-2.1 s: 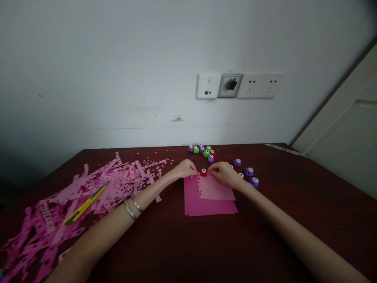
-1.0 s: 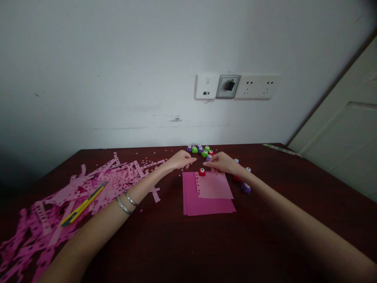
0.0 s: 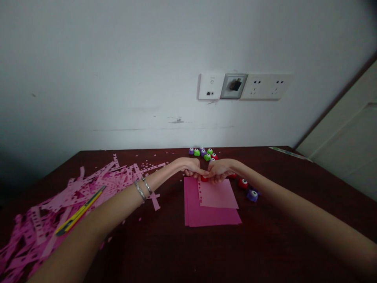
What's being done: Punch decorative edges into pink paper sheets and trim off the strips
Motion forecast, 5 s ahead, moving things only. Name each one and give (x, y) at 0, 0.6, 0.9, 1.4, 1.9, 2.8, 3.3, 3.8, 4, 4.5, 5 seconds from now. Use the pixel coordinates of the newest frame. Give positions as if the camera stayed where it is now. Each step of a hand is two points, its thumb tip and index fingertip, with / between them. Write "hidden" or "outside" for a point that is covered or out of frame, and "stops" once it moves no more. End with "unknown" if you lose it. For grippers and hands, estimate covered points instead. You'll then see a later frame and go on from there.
left hand: (212, 176)/(197, 180) (213, 175)/(200, 180) (208, 168)/(198, 177) (208, 180)/(198, 181) (205, 180)/(201, 181) (207, 180)/(200, 182) (208, 177)/(201, 178) (210, 177)/(199, 181) (211, 180)/(199, 182) (210, 183)/(197, 180) (213, 181)/(200, 182)
right hand: (205, 181)/(210, 182) (205, 179)/(209, 182) (201, 177)/(208, 182) (203, 172)/(212, 181) (201, 174)/(211, 183) (202, 174)/(214, 182) (207, 172)/(218, 182) (202, 177)/(216, 183) (201, 179)/(216, 186) (199, 179)/(214, 185) (205, 180)/(213, 183)

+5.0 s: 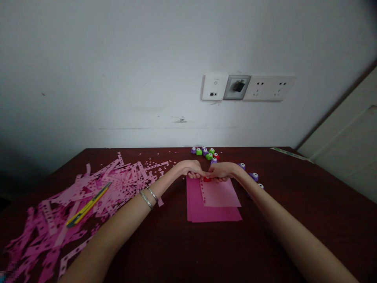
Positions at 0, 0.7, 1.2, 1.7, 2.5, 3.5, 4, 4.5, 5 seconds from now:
left hand: (215, 179)/(202, 180) (209, 179)/(199, 180) (204, 176)/(195, 177) (208, 176)/(201, 180) (215, 179)/(201, 177) (208, 180)/(197, 179) (206, 182)/(198, 181) (204, 176)/(197, 177) (204, 181)/(197, 181)
right hand: (207, 178)/(215, 181) (204, 177)/(217, 182) (204, 172)/(219, 179) (204, 178)/(218, 179) (208, 182)/(213, 178) (205, 176)/(217, 180) (211, 183)/(205, 174) (209, 181)/(205, 177) (208, 179)/(205, 173)

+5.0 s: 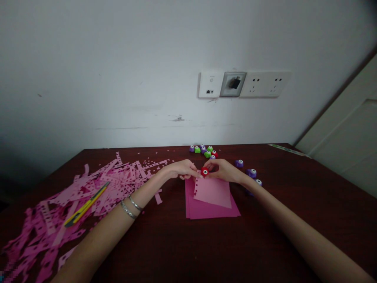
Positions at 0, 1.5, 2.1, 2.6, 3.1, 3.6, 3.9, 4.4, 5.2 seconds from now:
right hand: (206, 176)/(204, 170) (206, 175)/(201, 173) (207, 176)/(201, 174) (206, 176)/(202, 175) (204, 174)/(200, 173) (206, 177)/(203, 173) (205, 175)/(202, 174) (206, 168)/(201, 166) (206, 168)/(201, 166)

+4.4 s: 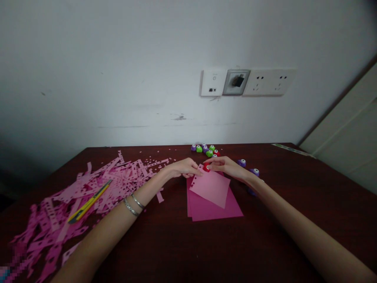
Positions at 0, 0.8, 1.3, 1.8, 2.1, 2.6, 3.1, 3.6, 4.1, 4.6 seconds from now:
light pink paper sheet with punched edge: (211, 186) (213, 185) (214, 188) (213, 189) (213, 187) (213, 187) (211, 189) (209, 196) stops
left hand: (205, 176)/(197, 177) (204, 178)/(195, 177) (205, 181)/(196, 178) (205, 182)/(195, 178) (205, 181)/(196, 178) (206, 180)/(198, 178) (208, 177)/(201, 178) (207, 181)/(200, 180) (205, 183)/(197, 183) (208, 170)/(209, 162)
right hand: (208, 167)/(203, 165) (208, 167)/(203, 165) (207, 169)/(202, 167) (208, 170)/(203, 168) (206, 169)/(202, 166) (208, 167)/(203, 165) (207, 169)/(202, 165) (207, 168)/(203, 163) (213, 162)/(208, 162) (209, 158)/(210, 165)

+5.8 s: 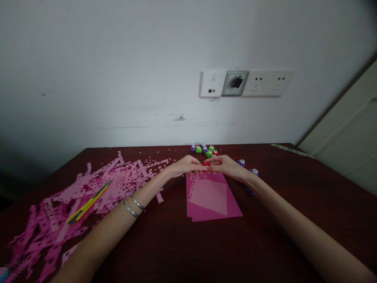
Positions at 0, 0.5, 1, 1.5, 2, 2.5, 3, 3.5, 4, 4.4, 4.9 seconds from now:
left hand: (207, 169)/(205, 172) (205, 170)/(202, 172) (204, 162)/(203, 168) (205, 161)/(204, 169) (208, 171)/(205, 166) (209, 169)/(207, 165) (206, 165)/(206, 161) (205, 164)/(205, 163) (205, 167)/(204, 166) (206, 166)/(201, 167) (204, 167)/(202, 163)
right hand: (207, 169)/(204, 166) (207, 171)/(207, 171) (207, 166)/(202, 161) (207, 172)/(203, 164) (208, 172)/(208, 164) (211, 172)/(208, 163) (211, 167)/(204, 161) (211, 167)/(202, 160) (210, 168)/(202, 159) (208, 167)/(201, 159) (207, 167)/(198, 156)

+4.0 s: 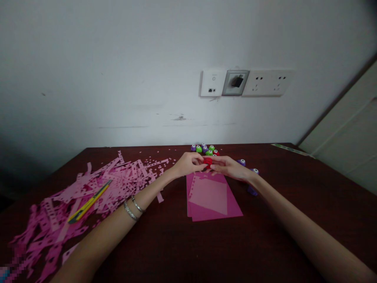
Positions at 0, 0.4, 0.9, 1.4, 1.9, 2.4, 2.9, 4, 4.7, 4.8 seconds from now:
right hand: (211, 168)/(202, 159) (208, 167)/(201, 159) (207, 167)/(198, 156) (207, 168)/(199, 151) (210, 171)/(205, 163) (211, 171)/(208, 165) (209, 171)/(209, 164) (211, 168)/(209, 168) (218, 168)/(217, 170) (221, 168)/(220, 170)

